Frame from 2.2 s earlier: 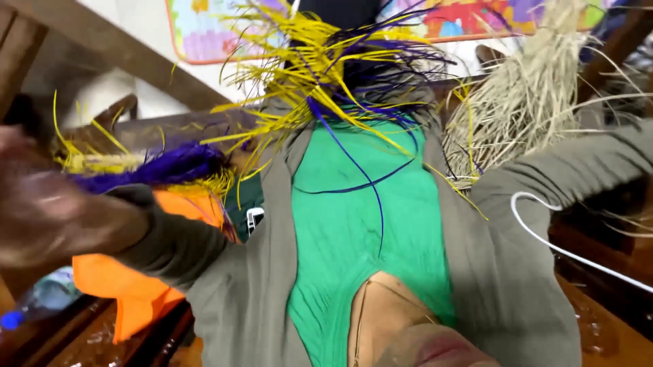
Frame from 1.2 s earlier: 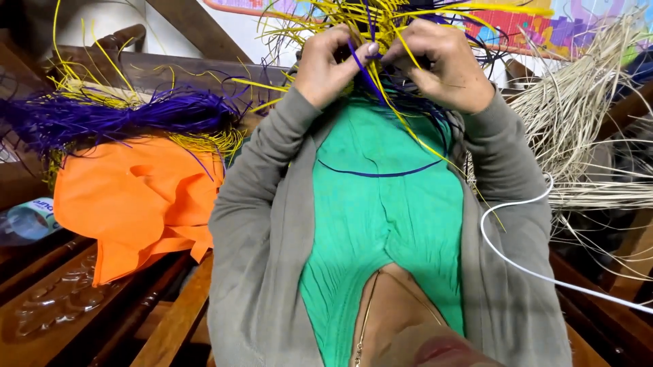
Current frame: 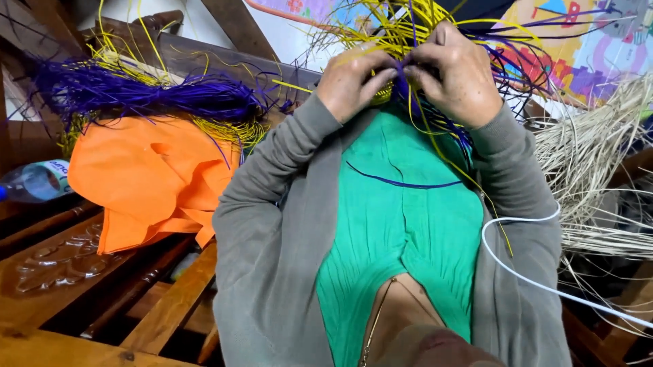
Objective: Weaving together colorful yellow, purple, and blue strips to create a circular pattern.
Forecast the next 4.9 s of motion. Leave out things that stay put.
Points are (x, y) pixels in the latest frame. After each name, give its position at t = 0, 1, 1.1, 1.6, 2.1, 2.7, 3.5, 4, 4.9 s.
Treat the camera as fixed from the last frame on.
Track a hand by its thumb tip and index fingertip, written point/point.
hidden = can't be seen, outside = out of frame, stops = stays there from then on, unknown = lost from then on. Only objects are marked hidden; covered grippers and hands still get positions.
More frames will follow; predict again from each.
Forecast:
yellow and purple woven piece: (406, 61) (397, 77) (400, 77) (386, 72) (385, 75) (383, 73) (399, 62) (386, 66) (388, 65)
left hand: (390, 75)/(390, 68) (328, 58)/(325, 51) (359, 68)/(356, 59) (346, 74)/(345, 73) (343, 80)/(344, 84) (341, 80)/(342, 83) (361, 65)/(361, 56) (348, 67)/(345, 65) (360, 70)/(359, 66)
right hand: (413, 73)/(411, 65) (418, 65)/(414, 58) (419, 63)/(414, 57) (406, 53)/(404, 48) (404, 59)/(406, 51) (403, 59)/(405, 49) (417, 52)/(418, 46) (411, 50)/(412, 45) (407, 54)/(410, 48)

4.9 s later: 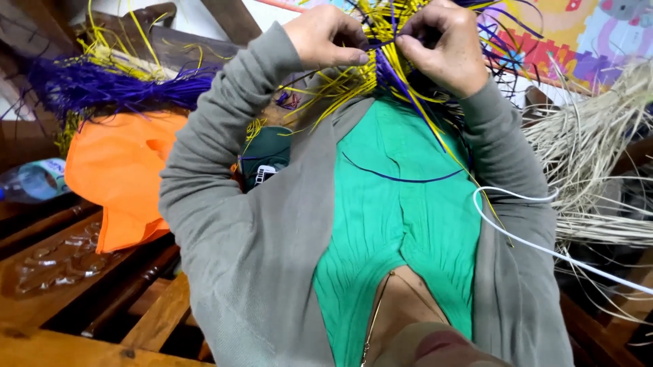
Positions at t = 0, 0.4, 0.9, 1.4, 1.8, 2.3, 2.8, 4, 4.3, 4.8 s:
yellow and purple woven piece: (386, 53) (398, 45) (403, 42) (402, 44) (408, 42) (400, 43) (405, 48) (392, 14) (394, 20) (394, 31)
left hand: (357, 58)/(355, 54) (388, 42)/(394, 38) (387, 46)/(393, 43) (394, 52)/(393, 46) (388, 50)/(392, 48) (389, 55)/(389, 54) (391, 50)/(387, 51) (378, 21)/(372, 28) (379, 23)/(376, 24) (381, 44)/(376, 42)
right hand: (406, 41)/(409, 35) (414, 35)/(418, 31) (405, 48)/(403, 42) (406, 47)/(412, 35) (398, 103)/(402, 103) (398, 74)/(395, 63) (429, 68)/(416, 67) (491, 106)/(488, 101) (495, 117)/(493, 113) (533, 136)/(533, 129)

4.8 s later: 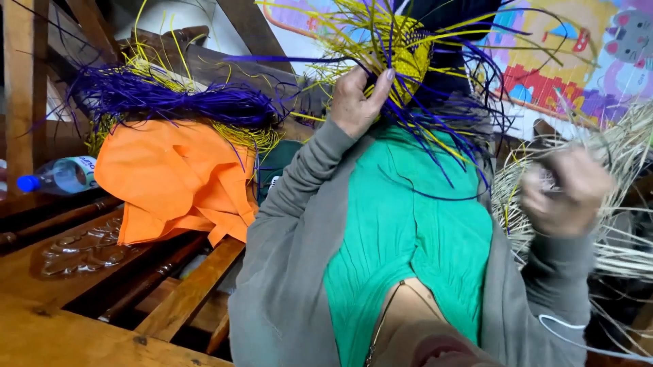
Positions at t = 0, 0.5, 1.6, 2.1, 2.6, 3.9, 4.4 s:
yellow and purple woven piece: (402, 61) (431, 70) (422, 78) (417, 84) (419, 85) (419, 77) (424, 78)
left hand: (390, 72)/(385, 70) (422, 85)/(416, 81) (412, 81)/(414, 84) (401, 79)/(401, 91) (393, 78)/(400, 88) (402, 77)/(399, 83) (407, 85)/(402, 90)
right hand: (532, 160)/(533, 154) (522, 192)/(528, 174) (430, 89)/(433, 72) (428, 95)/(422, 83) (424, 88)/(419, 77) (421, 90)/(428, 74) (423, 98)/(434, 93)

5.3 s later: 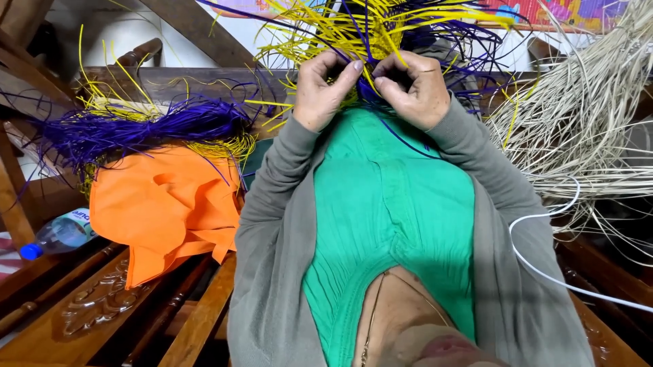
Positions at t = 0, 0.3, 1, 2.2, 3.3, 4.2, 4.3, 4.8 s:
left hand: (356, 66)/(353, 75) (367, 74)/(364, 73) (378, 81)/(373, 75) (371, 75)/(361, 73) (367, 68)/(367, 63) (349, 73)/(347, 70) (350, 73)/(349, 71) (355, 78)/(356, 71)
right hand: (382, 83)/(380, 80) (383, 78)/(383, 74) (393, 76)/(388, 81) (392, 41)/(366, 29) (395, 78)/(384, 72) (377, 76)/(371, 61) (376, 72)/(364, 62) (367, 74)/(361, 67)

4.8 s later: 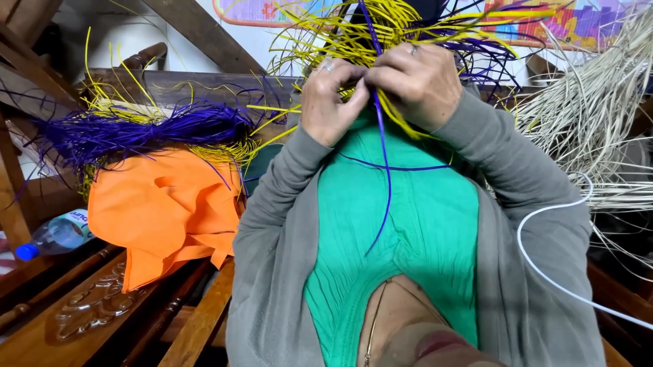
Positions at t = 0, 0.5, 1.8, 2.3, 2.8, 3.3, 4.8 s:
yellow and purple woven piece: (375, 57) (376, 58) (373, 59) (377, 57) (372, 62) (355, 57) (360, 62)
left hand: (363, 84)/(364, 77) (367, 80)/(369, 75) (368, 78)/(366, 72) (367, 78)/(370, 69) (361, 78)/(359, 74) (353, 72)/(347, 78) (330, 113)/(326, 99)
right hand: (376, 80)/(370, 72) (388, 81)/(378, 79) (382, 78)/(373, 59) (384, 85)/(380, 81) (379, 87)/(390, 78) (371, 84)/(394, 62) (392, 82)/(365, 77)

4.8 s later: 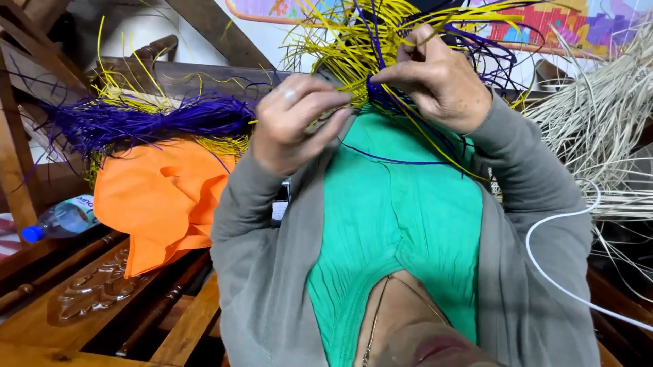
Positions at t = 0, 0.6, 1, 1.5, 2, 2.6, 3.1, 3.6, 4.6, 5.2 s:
yellow and purple woven piece: (377, 63) (382, 63) (382, 60) (379, 59) (407, 48) (394, 45) (395, 36) (383, 38) (373, 39) (373, 39)
long purple strip: hidden hidden hidden hidden hidden hidden hidden (561, 97) (404, 123) (401, 110)
left hand: (346, 112)/(343, 98) (380, 96)/(372, 91) (339, 99)/(337, 98) (304, 80)/(300, 67) (396, 97)/(399, 89) (362, 119)/(367, 107) (391, 90)/(408, 73) (390, 90)/(405, 73) (391, 139)/(388, 113) (303, 55)/(331, 51)
right hand: (408, 84)/(380, 78) (400, 89)/(375, 79) (405, 80)/(398, 74) (399, 62)/(403, 52) (419, 89)/(410, 82) outside (454, 134)/(444, 124) (433, 125)/(440, 96) (416, 133)/(417, 133) (443, 134)/(441, 128)

